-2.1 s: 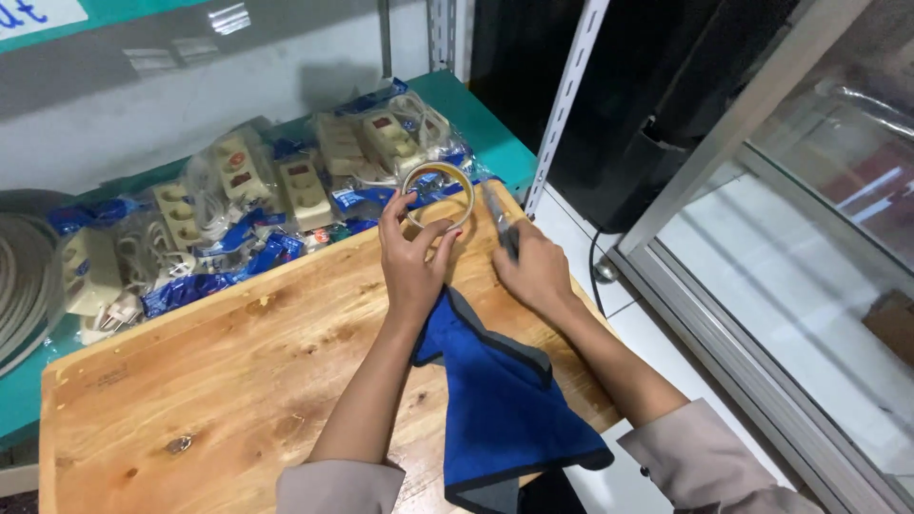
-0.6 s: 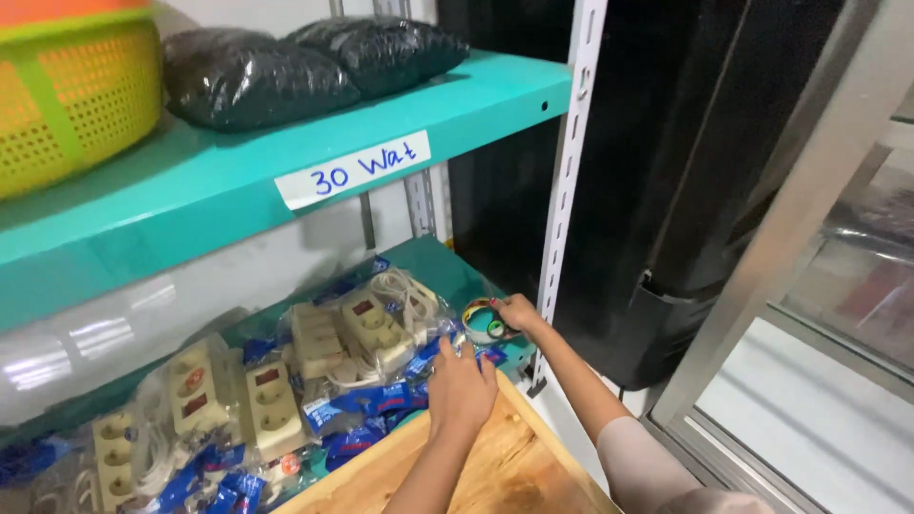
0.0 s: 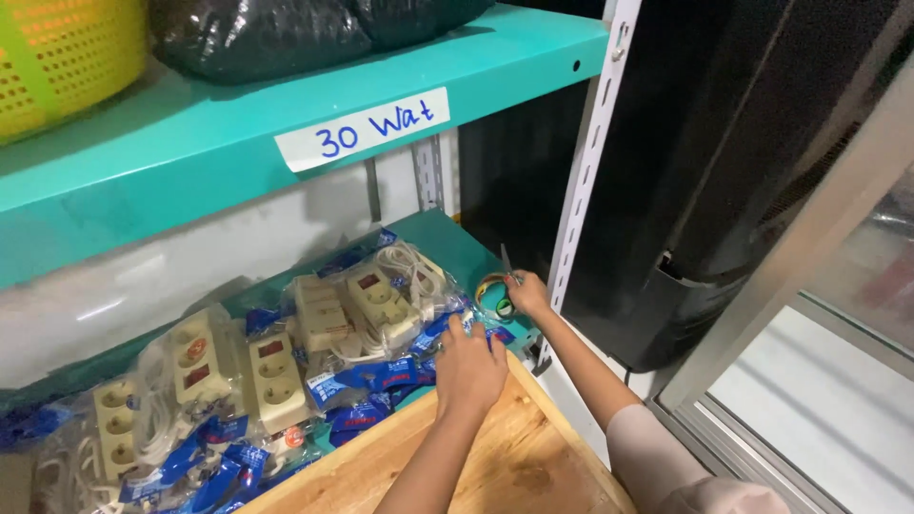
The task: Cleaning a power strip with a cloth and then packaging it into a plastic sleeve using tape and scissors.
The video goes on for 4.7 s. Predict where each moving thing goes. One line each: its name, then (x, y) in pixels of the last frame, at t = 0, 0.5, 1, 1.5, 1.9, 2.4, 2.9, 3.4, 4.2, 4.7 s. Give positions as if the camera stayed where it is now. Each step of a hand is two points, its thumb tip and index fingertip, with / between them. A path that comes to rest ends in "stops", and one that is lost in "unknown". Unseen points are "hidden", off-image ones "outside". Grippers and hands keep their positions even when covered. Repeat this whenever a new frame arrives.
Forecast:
scissors with green and black handles: (510, 283) (513, 291) (514, 325) stops
power strip in a clear sleeve with blue header and orange sticker: (193, 383) (193, 383) (193, 383) (193, 383) (193, 383) (177, 395) (137, 442) outside outside outside
left hand: (495, 339)/(477, 331) (496, 339)/(481, 328) (356, 369)/(359, 352) (143, 497)/(135, 475) (129, 507)/(79, 496) (62, 511)/(48, 504) outside/(144, 470) outside outside outside
right hand: (509, 275)/(511, 273) (510, 287)/(520, 285) (438, 314)/(444, 290) (246, 452)/(249, 398) (226, 424)/(208, 421) (216, 428)/(208, 426) (184, 412)/(135, 393) outside outside outside

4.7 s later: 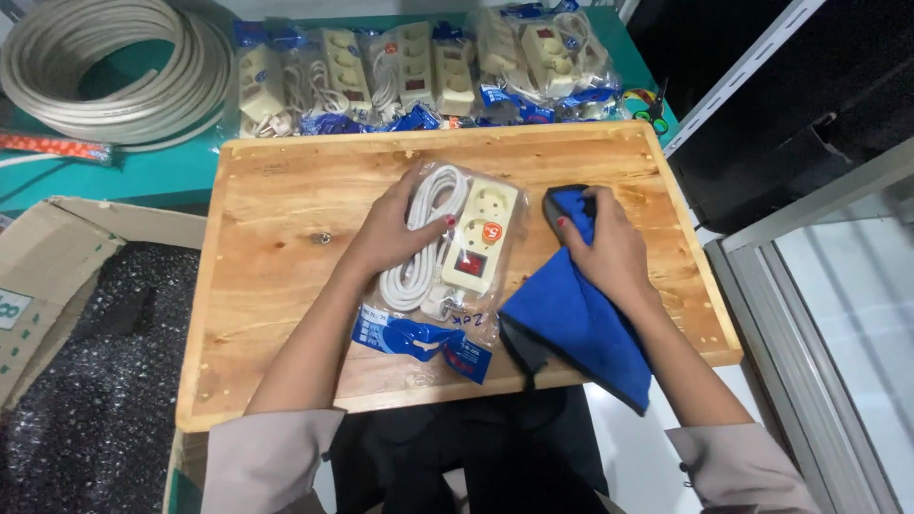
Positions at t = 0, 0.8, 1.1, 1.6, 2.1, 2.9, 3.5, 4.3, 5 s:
blue and grey cloth: (574, 307) (558, 218) (537, 179) (594, 229) (607, 253) (643, 215) (643, 215) (643, 215) (639, 228)
power strip in a clear sleeve with blue header and orange sticker: (446, 261) (445, 264) (441, 270) (448, 275) (449, 280) (454, 274) (459, 296) (455, 305) (457, 289)
left hand: (455, 219)/(425, 158) (420, 186)/(417, 189) (413, 202)/(415, 201) (464, 201)/(468, 206) (480, 203)/(482, 219) (477, 211)/(481, 214) (491, 232)/(487, 237) (481, 240)/(478, 244) (511, 389)/(508, 290)
right hand: (558, 222)/(583, 193) (517, 159)/(499, 112) (446, 176)/(418, 176) (519, 236)/(505, 245) (538, 290)/(516, 302) (525, 196)/(497, 193) (533, 230)/(528, 242) (528, 227)/(531, 234) (591, 182)/(586, 149)

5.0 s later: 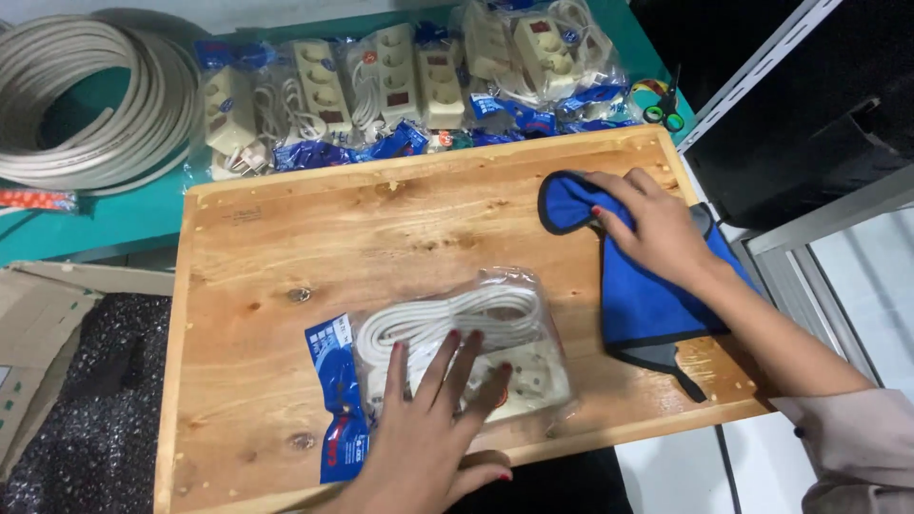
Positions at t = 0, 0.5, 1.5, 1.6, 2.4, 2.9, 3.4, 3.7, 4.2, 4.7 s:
blue and grey cloth: (654, 278) (596, 361) (586, 394) (585, 388) (544, 367) (469, 322) (499, 315) (518, 342) (482, 356) (516, 366)
power strip in a clear sleeve with blue header and orange sticker: (443, 364) (438, 281) (454, 279) (443, 278) (436, 268) (427, 282) stops
left hand: (514, 469)/(503, 360) (462, 387)/(454, 400) (446, 399)/(444, 412) (455, 391)/(451, 411) (420, 412)/(431, 403) (431, 395)/(417, 425) (426, 398)/(410, 411) (428, 373)/(422, 366) (426, 379)/(423, 369) (415, 385)/(413, 392)
right hand: (595, 212)/(587, 174) (490, 340)/(490, 299) (495, 372)/(473, 348) (514, 345)/(492, 323) (470, 390)/(457, 361) (400, 276)/(387, 262) (438, 276)/(422, 256) (456, 279)/(449, 265) (416, 286)/(401, 269) (440, 364)/(436, 355)

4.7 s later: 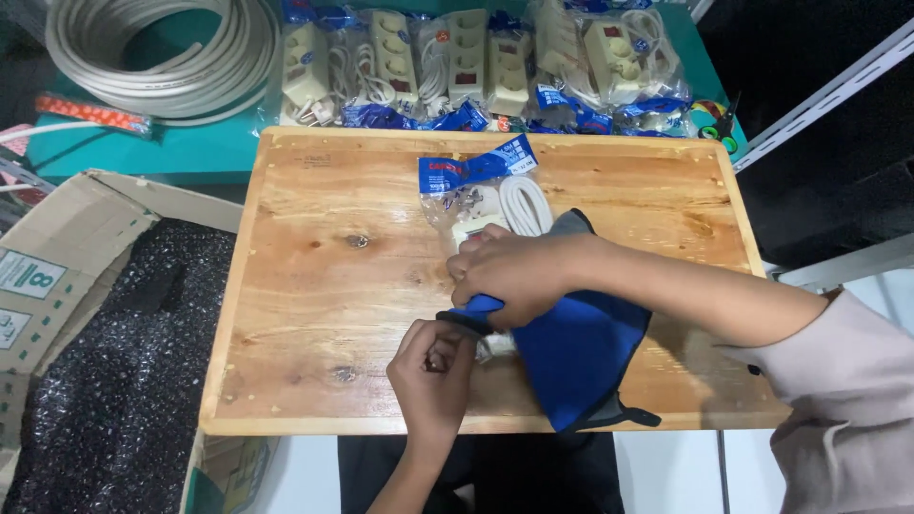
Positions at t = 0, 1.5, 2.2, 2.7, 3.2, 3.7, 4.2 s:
blue and grey cloth: (574, 328) (559, 305) (553, 331) (563, 350) (650, 292) (490, 247) (509, 204)
power strip in a clear sleeve with blue header and orange sticker: (488, 243) (489, 244) (494, 235) (496, 248) (495, 269) (495, 281) (501, 276)
left hand: (465, 339)/(464, 343) (460, 335)/(447, 323) (440, 333)/(433, 321) (427, 326)/(408, 299) (397, 230)/(398, 239) (373, 246)/(384, 256) (372, 246)/(372, 263)
right hand: (491, 323)/(487, 315) (506, 217)/(502, 213) (500, 308)/(491, 274) (506, 377)/(490, 374) (624, 303)/(638, 252) (395, 238)/(396, 229) (487, 149)/(489, 149)

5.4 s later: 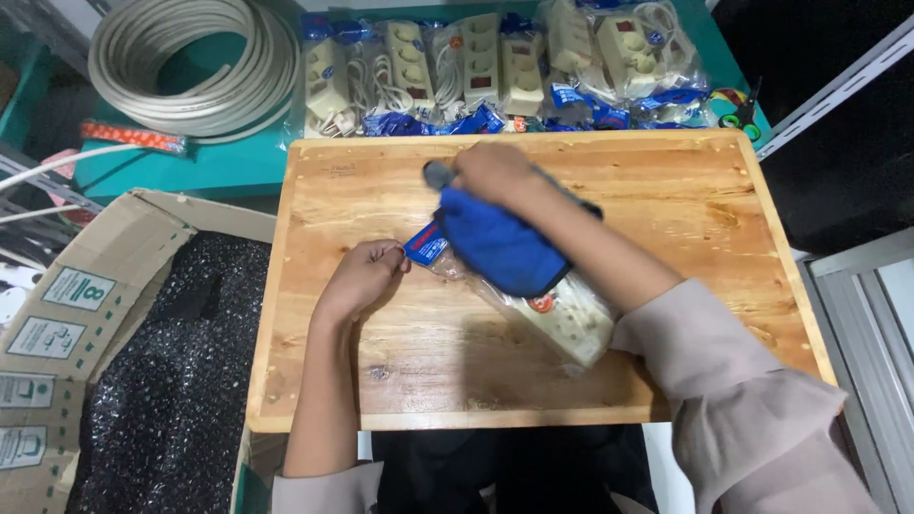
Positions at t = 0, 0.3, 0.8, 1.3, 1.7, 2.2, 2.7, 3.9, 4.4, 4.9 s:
blue and grey cloth: (503, 231) (546, 202) (531, 190) (537, 263) (650, 345) (604, 286) (619, 290) (644, 419) (643, 425) (699, 373)
power strip in a clear sleeve with blue header and orange sticker: (531, 286) (535, 281) (532, 281) (525, 262) (523, 264) (516, 267) (526, 269) (536, 291) (537, 298) (562, 305)
left hand: (398, 256)/(407, 271) (399, 256)/(407, 273) (397, 251)/(405, 271) (400, 255)/(413, 271) (400, 253)/(409, 271) (400, 253)/(410, 270) (403, 261)/(409, 279) (413, 258)/(414, 285) (416, 252)/(420, 277) (447, 220)/(455, 240)
right hand: (454, 186)/(459, 185) (499, 148)/(497, 147) (448, 213)/(461, 180) (481, 317)/(483, 327) (569, 403)/(581, 418) (558, 280)/(542, 257) (544, 249)/(550, 210) (615, 464)/(568, 432) (575, 419)/(565, 416) (682, 325)/(684, 291)

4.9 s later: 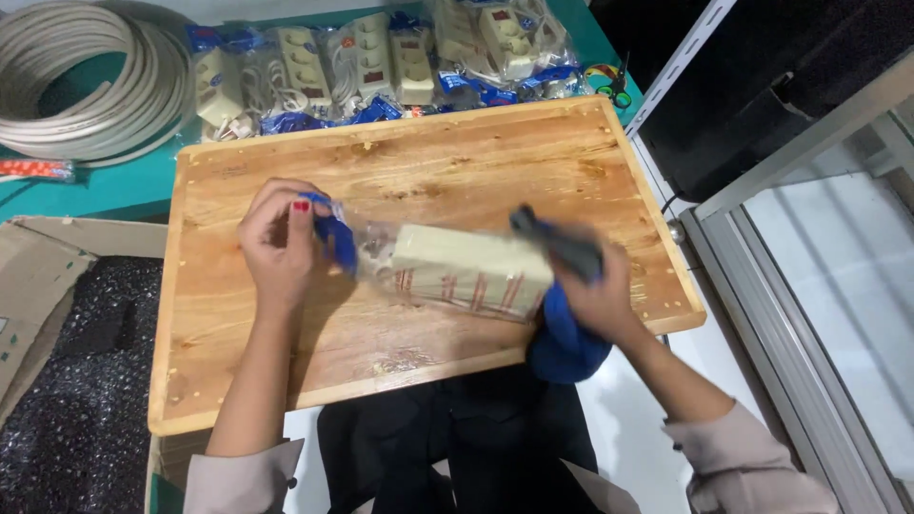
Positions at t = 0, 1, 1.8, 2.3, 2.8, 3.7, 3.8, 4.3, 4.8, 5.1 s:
blue and grey cloth: (568, 307) (470, 234) (461, 224) (460, 224) (536, 238) (470, 287) (490, 291) (596, 247) (385, 242) (397, 252)
power strip in a clear sleeve with blue header and orange sticker: (443, 266) (438, 224) (436, 229) (434, 233) (434, 234) (438, 233) (436, 235) (427, 217) stops
left hand: (306, 195)/(326, 216) (341, 209)/(326, 193) (328, 214)/(328, 184) (330, 211)/(323, 195) (329, 212)/(321, 194) (331, 224)/(316, 180) (333, 224)/(320, 179) (324, 213)/(304, 181) (268, 199)/(286, 178) (291, 205)/(294, 173)
right hand: (549, 267)/(547, 237) (351, 223)/(351, 201) (358, 222)/(333, 187) (391, 197)/(394, 187) (510, 179)/(505, 164) (401, 312)/(402, 309) (431, 323)/(432, 315) (559, 194)/(557, 182) (322, 185)/(327, 183) (322, 202)/(331, 200)

